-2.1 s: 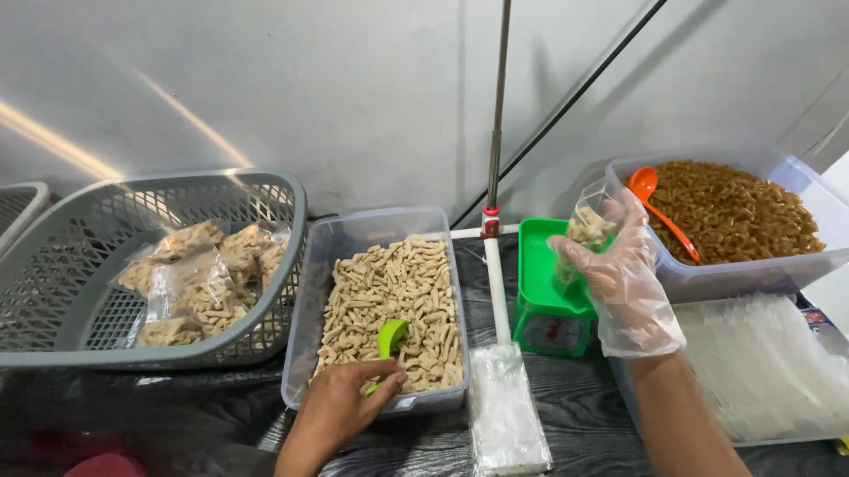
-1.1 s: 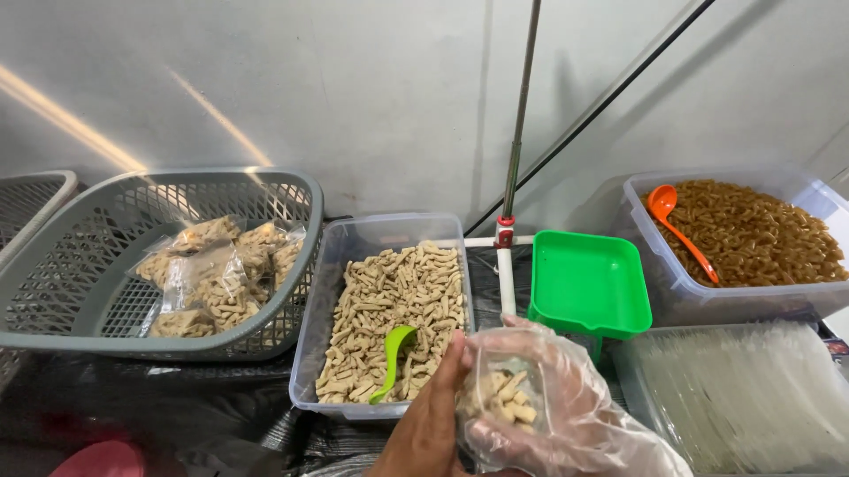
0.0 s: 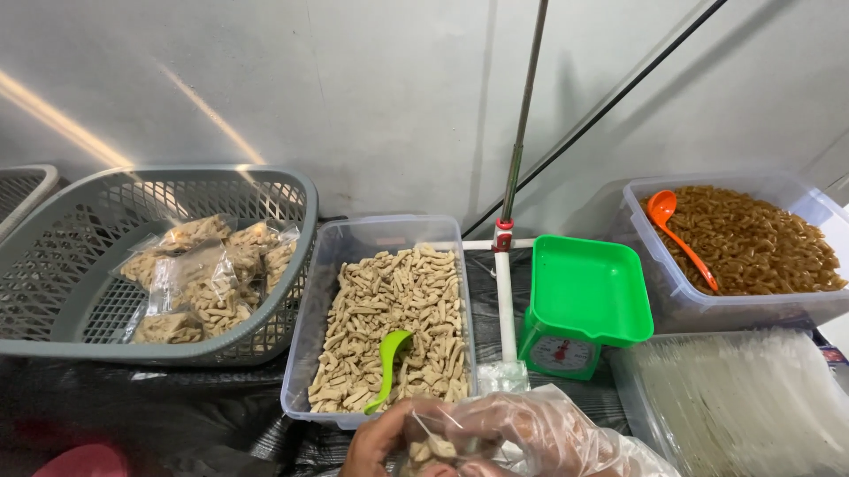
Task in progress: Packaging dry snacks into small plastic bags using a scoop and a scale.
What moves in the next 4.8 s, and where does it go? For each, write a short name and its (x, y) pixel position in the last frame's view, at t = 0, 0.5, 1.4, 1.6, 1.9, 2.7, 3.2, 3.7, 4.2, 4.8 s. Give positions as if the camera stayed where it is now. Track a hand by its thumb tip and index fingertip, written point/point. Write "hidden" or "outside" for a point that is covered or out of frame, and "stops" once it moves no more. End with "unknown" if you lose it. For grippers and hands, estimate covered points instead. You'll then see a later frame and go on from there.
clear bag full of snack sticks: (435, 448) (436, 451) (444, 466) (446, 476) outside outside (454, 461) (457, 441) (451, 441) (451, 437)
left hand: (458, 468)/(450, 420) (462, 471)/(453, 417) (452, 469)/(459, 450) (451, 466)/(457, 449) (447, 459)/(452, 443) (439, 442)/(457, 440) (442, 428)/(449, 419) (437, 400)/(444, 396) (442, 415)/(448, 400) (443, 418)/(449, 404)
right hand: (467, 464)/(454, 442) (470, 460)/(447, 444) (490, 454)/(490, 444) (474, 460)/(466, 452) (477, 460)/(472, 452) (477, 453)/(467, 456) (480, 418)/(476, 413) (486, 381)/(485, 385) (470, 402)/(472, 403) (477, 408)/(473, 405)

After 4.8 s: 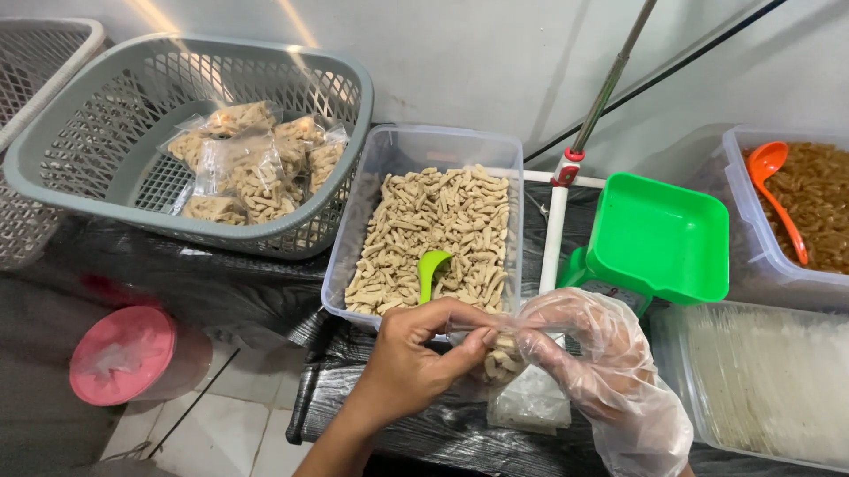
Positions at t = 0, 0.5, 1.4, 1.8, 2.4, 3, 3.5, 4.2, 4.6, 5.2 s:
clear bag full of snack sticks: (495, 358) (497, 350) (488, 343) (470, 337) (456, 331) (375, 275) (379, 146) (296, 111) (312, 112) (312, 112)
small clear plastic bag: hidden hidden hidden hidden hidden hidden hidden hidden (452, 348) (530, 339)
left hand: (490, 338)/(498, 325) (482, 340)/(491, 322) (448, 323)/(466, 302) (438, 306)/(448, 304) (444, 304)/(447, 292) (296, 227)/(310, 235) (333, 229)/(304, 190) (266, 151)/(257, 136) (372, 246)/(386, 229) (545, 384)/(541, 370)
right hand: (527, 334)/(521, 331) (523, 325)/(527, 328) (529, 314)/(533, 312) (501, 324)/(502, 323) (470, 296)/(483, 289) (373, 349)/(371, 265) (365, 198)/(380, 173) (283, 117)/(317, 94) (407, 191)/(421, 180) (545, 310)/(539, 308)

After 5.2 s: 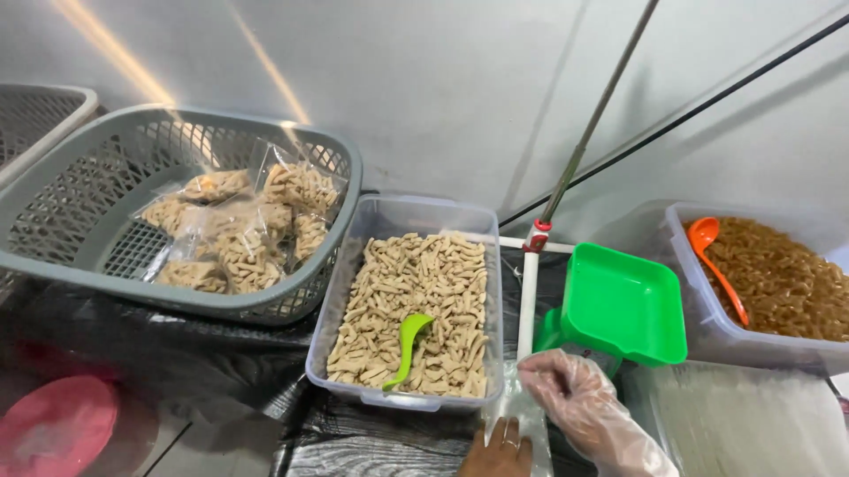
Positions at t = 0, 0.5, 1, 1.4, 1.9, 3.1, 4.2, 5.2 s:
small clear plastic bag: (515, 408) (521, 406) (553, 415) (516, 399) (485, 373) (458, 420) (465, 381) (455, 380)
left hand: (529, 455)/(524, 440) (535, 468)/(515, 464) (550, 444)/(543, 428) (464, 399)/(469, 388) (469, 407)/(408, 384) (519, 440)/(512, 393) (463, 454)/(409, 358) (390, 366)/(374, 350)
right hand: (528, 379)/(522, 376) (527, 393)/(523, 391) (557, 442)/(546, 390) (576, 403)/(577, 403) (526, 403)/(525, 393) (475, 419)/(465, 387) (510, 435)/(496, 393) (497, 433)/(489, 393)

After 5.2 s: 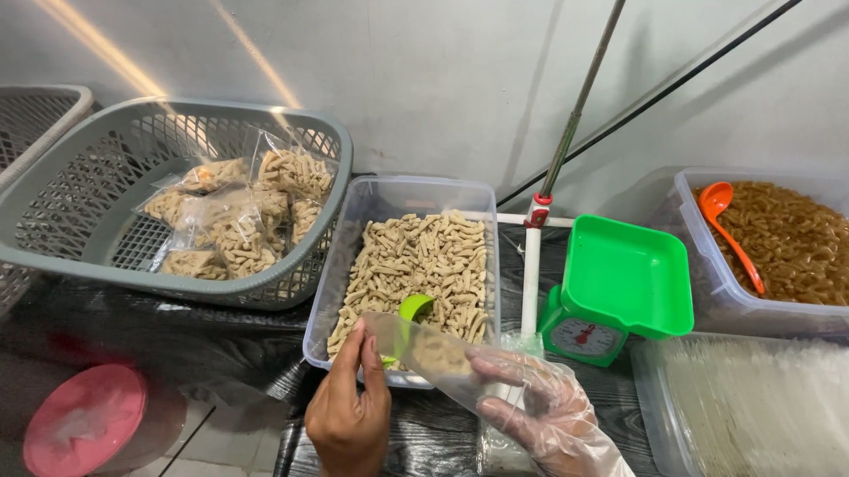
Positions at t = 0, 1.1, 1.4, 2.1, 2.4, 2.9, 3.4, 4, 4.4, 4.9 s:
lime green plastic scoop: (406, 322) (406, 322) (406, 322) (406, 322) (406, 322) (406, 322) (406, 322) (417, 314) (404, 284) (383, 226)
small clear plastic bag: (435, 358) (456, 350) (452, 349) (461, 345) (462, 315) (452, 312) (517, 372) (568, 297) (562, 304) (565, 304)
left hand: (376, 347)/(359, 331) (399, 332)/(401, 336) (395, 329)/(398, 332) (392, 340)/(393, 341) (469, 361)/(458, 325) (474, 346)/(446, 296) (525, 422)/(532, 318) (413, 351)/(388, 350) (370, 298)/(371, 305) (352, 246)/(357, 250)
right hand: (483, 410)/(475, 371) (502, 399)/(490, 350) (500, 399)/(493, 342) (515, 399)/(512, 335) (496, 370)/(504, 313) (491, 391)/(505, 346) (511, 418)/(515, 309) (557, 330)/(575, 250) (559, 334)/(565, 259) (552, 343)/(560, 263)

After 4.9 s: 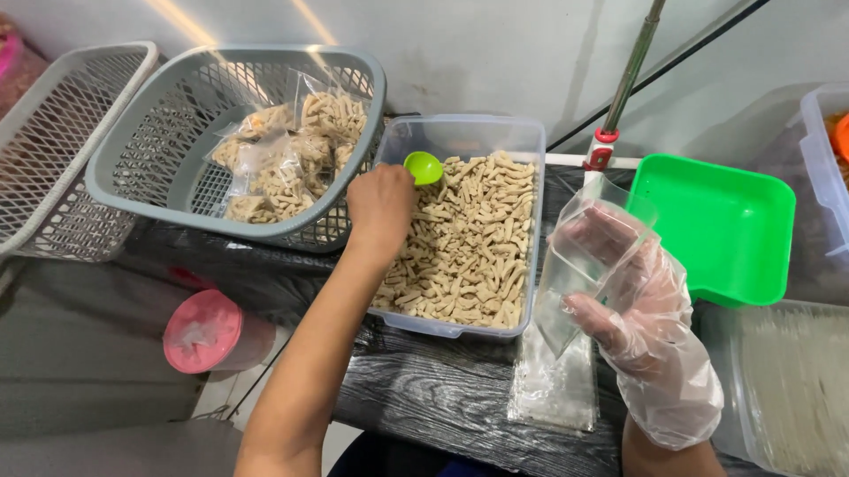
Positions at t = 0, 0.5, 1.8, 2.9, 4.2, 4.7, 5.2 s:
lime green plastic scoop: (419, 170) (416, 171) (440, 258) (418, 223) (424, 215) (437, 256) (440, 274)
small clear plastic bag: (593, 261) (587, 264) (578, 255) (501, 245) (571, 251) (580, 248) (572, 251)
left hand: (387, 191)/(393, 194) (397, 198)/(400, 204) (422, 275)/(409, 273) (391, 242)/(391, 230) (398, 234)/(406, 242) (405, 265)/(412, 277) (434, 291)/(422, 287)
right hand: (571, 303)/(595, 212) (566, 307)/(586, 216) (550, 298)/(581, 209) (477, 271)/(520, 220) (534, 276)/(593, 196) (544, 274)/(606, 196) (537, 279)/(589, 200)

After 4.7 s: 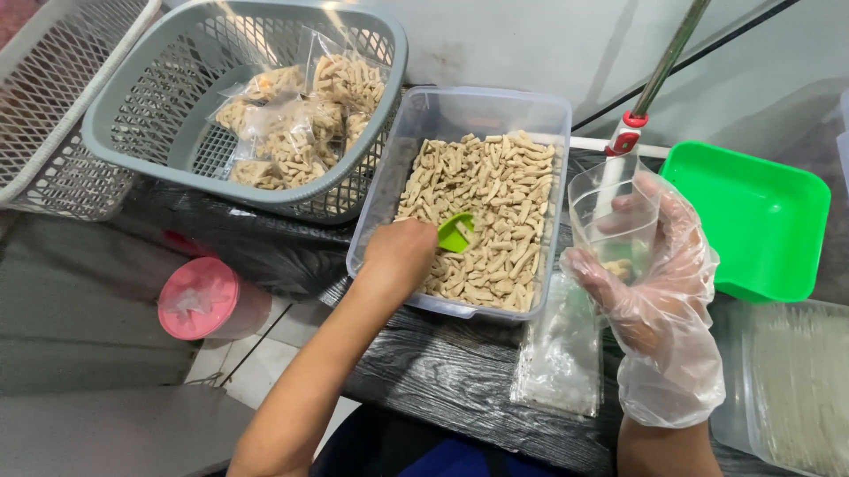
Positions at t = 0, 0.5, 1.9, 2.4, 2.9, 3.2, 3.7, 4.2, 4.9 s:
lime green plastic scoop: (451, 233) (454, 252) (448, 206) (450, 159) (459, 137) (435, 210) (452, 235) (460, 232) (462, 245)
small clear plastic bag: (613, 231) (605, 233) (540, 231) (519, 200) (559, 196) (587, 217) (591, 224) stops
left hand: (417, 241)/(423, 254) (446, 269)/(434, 264) (419, 220)/(420, 201) (411, 196)/(414, 185) (419, 201)/(411, 170) (397, 234)/(406, 235) (411, 238)/(417, 250) (426, 238)/(428, 255) (446, 256)/(436, 257)
right hand: (572, 256)/(644, 178) (565, 261)/(626, 181) (524, 260)/(560, 192) (512, 224)/(544, 172) (527, 208)/(593, 155) (554, 252)/(620, 179) (558, 250)/(614, 183) stops

